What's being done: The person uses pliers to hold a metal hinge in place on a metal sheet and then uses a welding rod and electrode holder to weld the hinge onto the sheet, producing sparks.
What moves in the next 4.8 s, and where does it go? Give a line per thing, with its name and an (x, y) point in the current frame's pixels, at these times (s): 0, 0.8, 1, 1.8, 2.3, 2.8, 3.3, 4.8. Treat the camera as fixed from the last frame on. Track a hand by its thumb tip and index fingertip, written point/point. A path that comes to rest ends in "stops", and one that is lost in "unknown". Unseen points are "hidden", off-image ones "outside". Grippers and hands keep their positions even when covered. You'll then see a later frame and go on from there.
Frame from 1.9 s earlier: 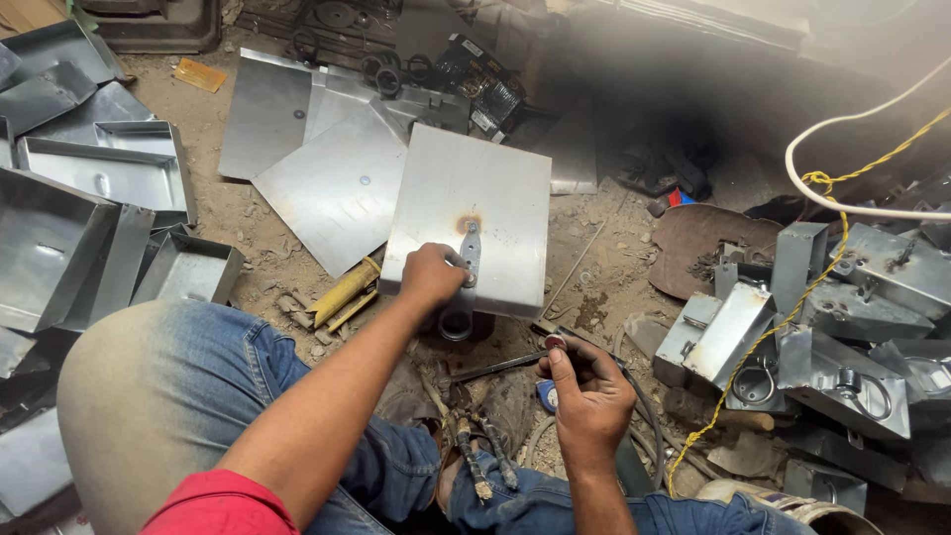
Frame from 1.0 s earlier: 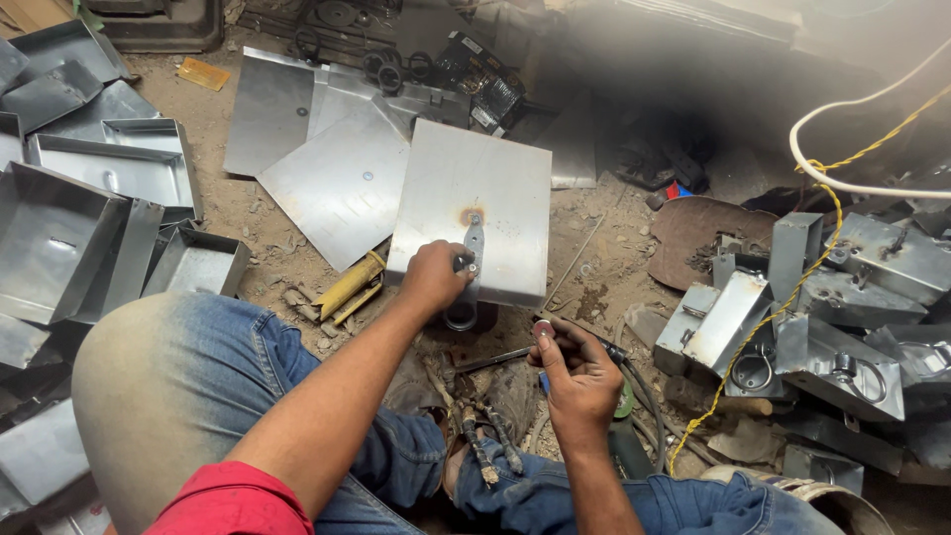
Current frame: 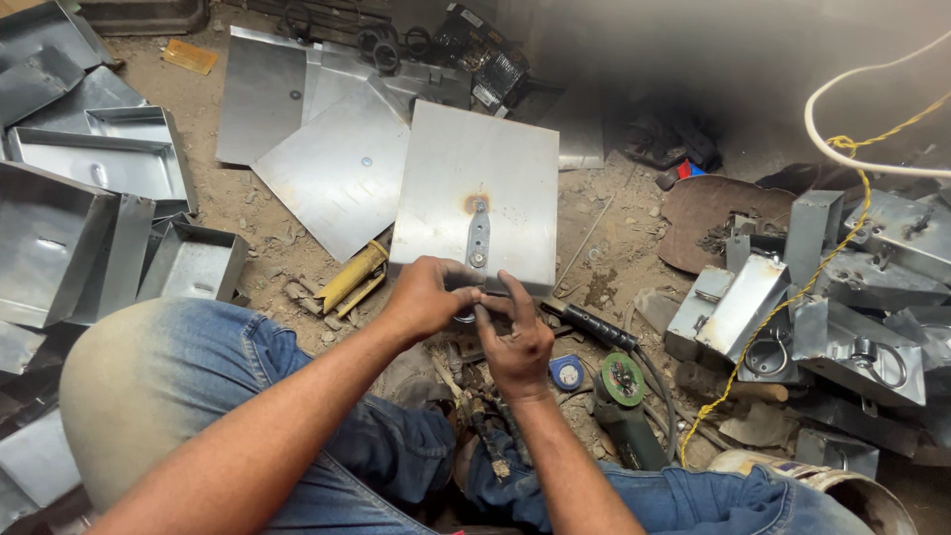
small metal washer: hidden (475, 264) (474, 265) (468, 250) (467, 250) (467, 248) stops
left hand: (477, 295)/(477, 281) (473, 274)/(473, 252) (475, 276)/(476, 252) (467, 258)/(466, 236) (466, 258)/(467, 235) (465, 257)/(469, 237) (468, 259)/(472, 237) (470, 254)/(478, 233)
right hand: (479, 307)/(505, 272) (476, 302)/(484, 269) (477, 295)/(483, 265) (510, 289)/(519, 263) (504, 289)/(509, 265) (502, 290)/(507, 267) (502, 289)/(507, 266) (479, 244)/(486, 247)

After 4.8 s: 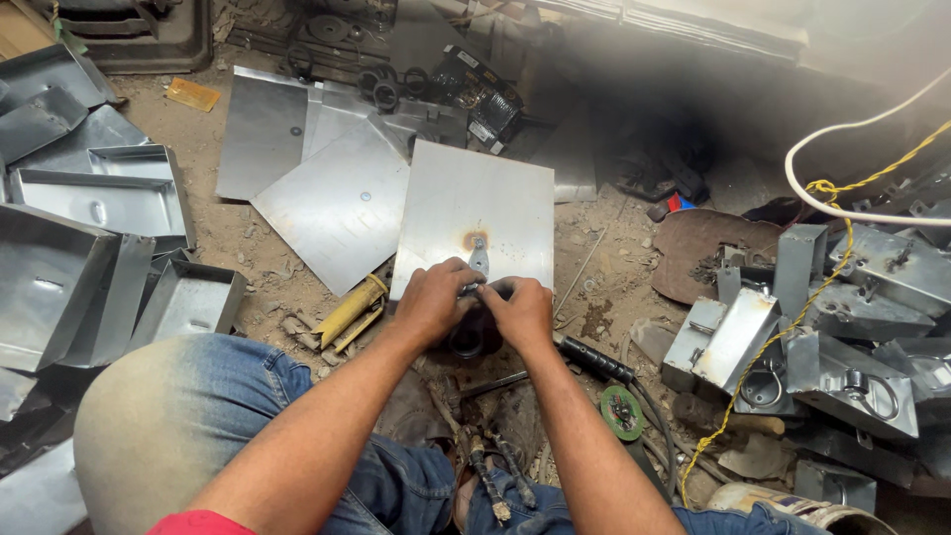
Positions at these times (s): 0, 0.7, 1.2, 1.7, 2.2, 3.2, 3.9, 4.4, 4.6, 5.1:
pliers with taped handles: (486, 450) (486, 450) (486, 450) (481, 457) (507, 442) (503, 381) (491, 381) (494, 373) (493, 363) (486, 361)
right hand: (483, 288)/(489, 290) (481, 289)/(488, 290) (503, 292)/(509, 294) (482, 456)/(497, 423) (529, 440)/(529, 445) (520, 402)/(489, 385) (496, 408)/(482, 392) (511, 396)/(510, 397) (509, 385)/(505, 385) (497, 383)/(494, 384)

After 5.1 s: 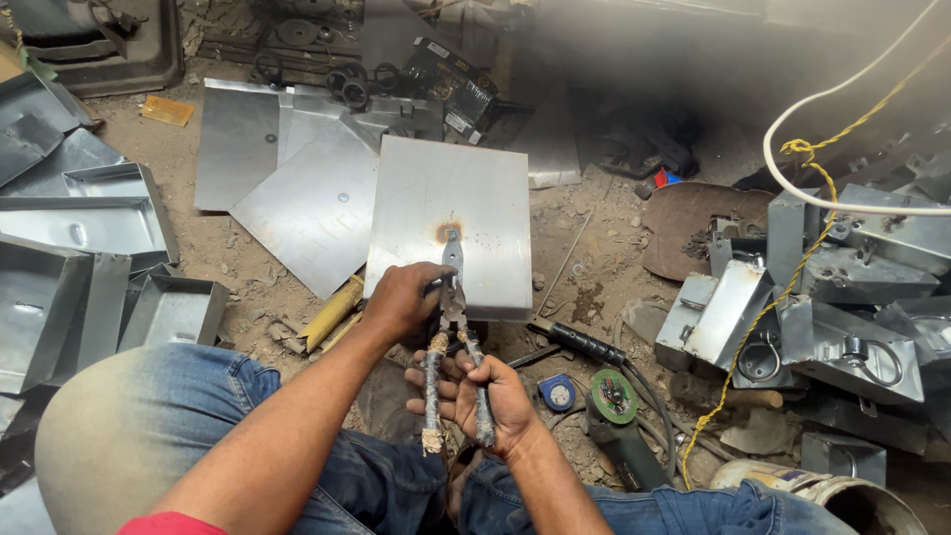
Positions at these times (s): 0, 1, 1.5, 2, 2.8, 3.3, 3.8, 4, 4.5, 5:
pliers with taped handles: (455, 346) (447, 346) (447, 344) (450, 346) (456, 349) (438, 359) (430, 364) (420, 367) (462, 413) (463, 419)
small metal washer: hidden hidden hidden hidden (453, 273) (450, 283) (446, 287) (431, 283) (477, 327) (487, 332)
left hand: (444, 292)/(453, 272) (442, 291)/(451, 267) (435, 291)/(450, 264) (439, 285)/(452, 262) (439, 288)/(434, 256) (444, 438)/(409, 352) (430, 421)/(398, 356) (418, 426)/(381, 358) (448, 478)/(431, 398) (435, 491)/(427, 405)
right hand: (472, 369)/(468, 370) (455, 351)/(450, 351) (457, 353)/(452, 352) (467, 355)/(460, 359) (468, 354)/(454, 351) (448, 355)/(415, 365) (421, 374)/(416, 344) (429, 379)/(423, 345) (489, 334)/(484, 320) (496, 337)/(496, 326)

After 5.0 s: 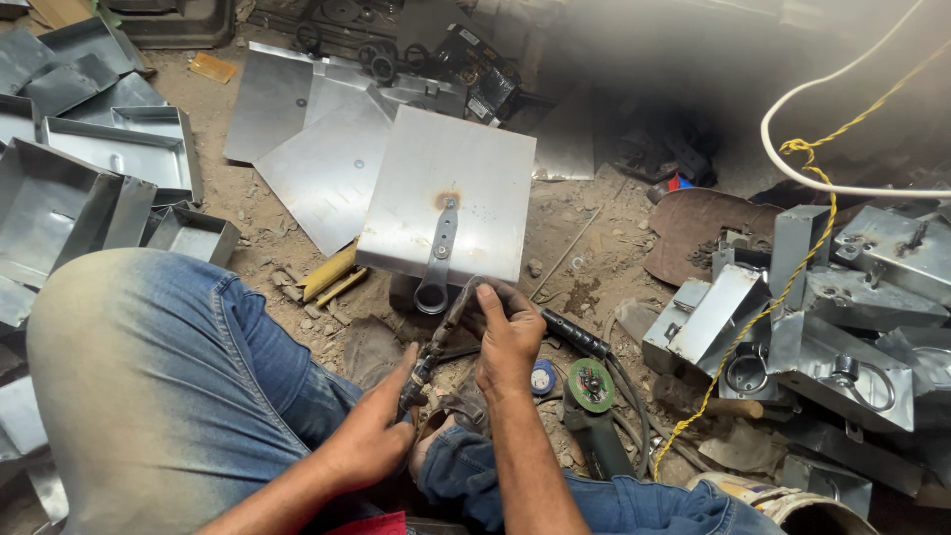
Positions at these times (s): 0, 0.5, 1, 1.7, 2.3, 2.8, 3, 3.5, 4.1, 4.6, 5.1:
pliers with taped handles: (432, 349) (427, 349) (405, 276) (406, 285) (412, 291) (412, 294) (413, 291) (416, 286) (423, 285) (408, 285) (416, 315)
electrode holder with welding rod: (571, 331) (571, 331) (571, 331) (545, 312) (546, 314) (544, 312) (553, 300) (599, 282) (743, 335) (918, 437) (633, 389)
small metal washer: (475, 284) (472, 283) (438, 225) (435, 240) (437, 244) (436, 246) hidden hidden hidden hidden (461, 258)
left hand: (402, 426)/(409, 346) (405, 413)/(398, 345) (388, 338)/(368, 287) (435, 332)/(382, 316) (441, 335)/(387, 320) (442, 339)/(383, 322) (441, 339)/(383, 321) (442, 335)/(387, 317) (448, 331)/(399, 302) (435, 331)/(387, 294) (424, 360)/(398, 339)
right hand: (483, 288)/(485, 280) (475, 290)/(473, 283) (545, 259)/(543, 247) (539, 328)/(552, 303) (562, 327)/(556, 311) (559, 326)/(558, 304) (564, 315)/(568, 294) (612, 297)/(616, 273) (704, 354)/(723, 328) (873, 436)/(864, 378) (604, 393)/(619, 366)

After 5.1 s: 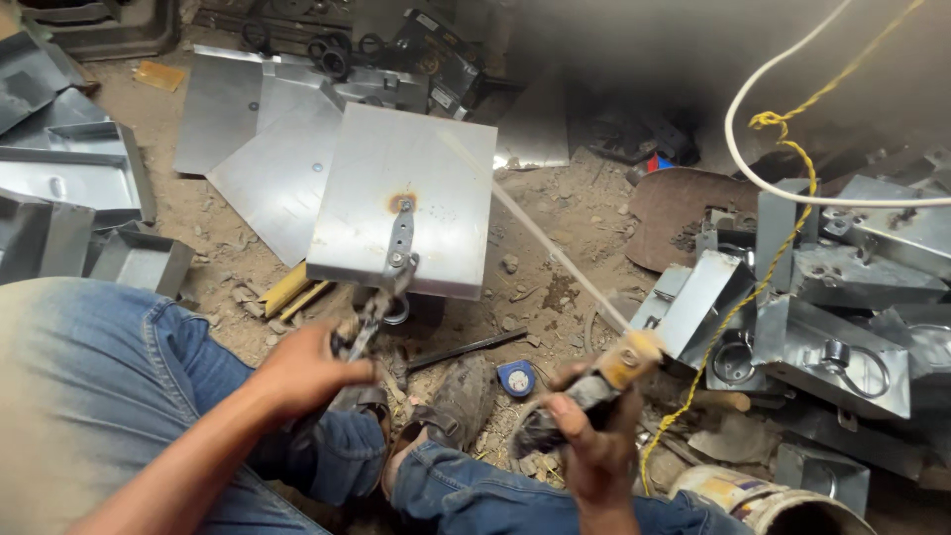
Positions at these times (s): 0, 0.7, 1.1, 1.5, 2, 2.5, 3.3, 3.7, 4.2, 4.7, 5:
pliers with taped handles: (366, 327) (385, 450) (392, 446) (401, 425) (349, 300) stops
electrode holder with welding rod: (591, 391) (525, 399) (523, 398) (519, 397) (571, 365) (539, 375) (525, 398) (526, 411) (534, 448) (519, 451) (521, 450)
small metal washer: (410, 262) (476, 383) (474, 376) (459, 352) (388, 252) (383, 250) stops
left hand: (375, 375)/(350, 353) (361, 514)/(383, 484) (362, 509)/(379, 453) (384, 485)/(398, 434) (352, 339)/(326, 324) (377, 339)/(323, 329) (391, 345)/(333, 333) (391, 344)/(334, 336) stops
right hand: (560, 398)/(577, 366) (520, 414)/(503, 382) (517, 415)/(502, 381) (512, 414)/(500, 378) (545, 374)/(549, 347) (498, 385)/(529, 361) (482, 416)/(513, 397) (481, 432)/(513, 406) (497, 465)/(528, 413) (481, 471)/(511, 418) (486, 470)/(514, 417)

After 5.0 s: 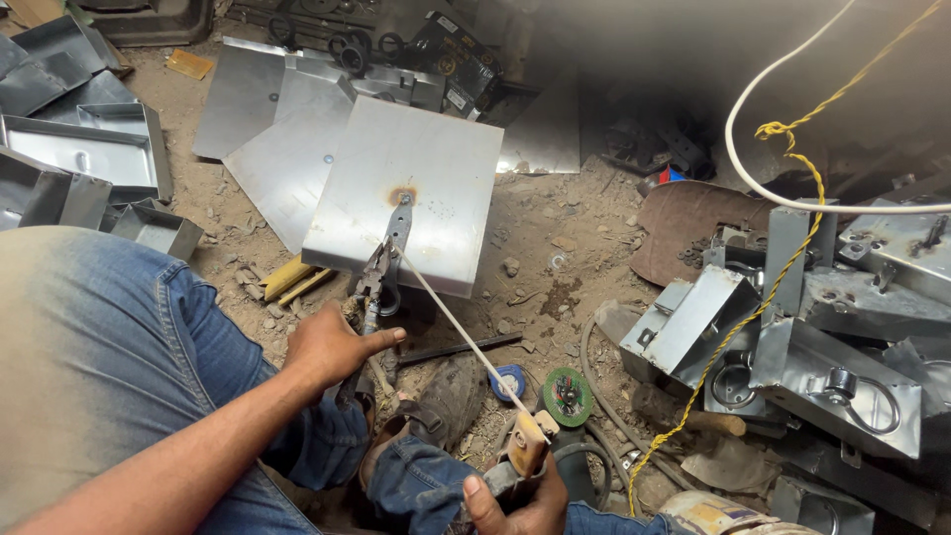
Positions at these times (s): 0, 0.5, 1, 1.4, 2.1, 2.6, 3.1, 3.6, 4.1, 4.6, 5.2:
electrode holder with welding rod: (516, 464) (515, 464) (514, 462) (514, 462) (495, 427) (475, 400) (477, 400) (474, 392) (470, 398) (477, 410) (505, 466)
right hand: (477, 480)/(513, 429) (476, 481)/(508, 435) (473, 478)/(511, 426) (471, 478)/(506, 427) (450, 439)/(480, 413) (437, 414)/(468, 389) (439, 413)/(467, 389) (438, 412)/(469, 386) (435, 413)/(463, 382) (444, 421)/(475, 401) (461, 484)/(490, 441)

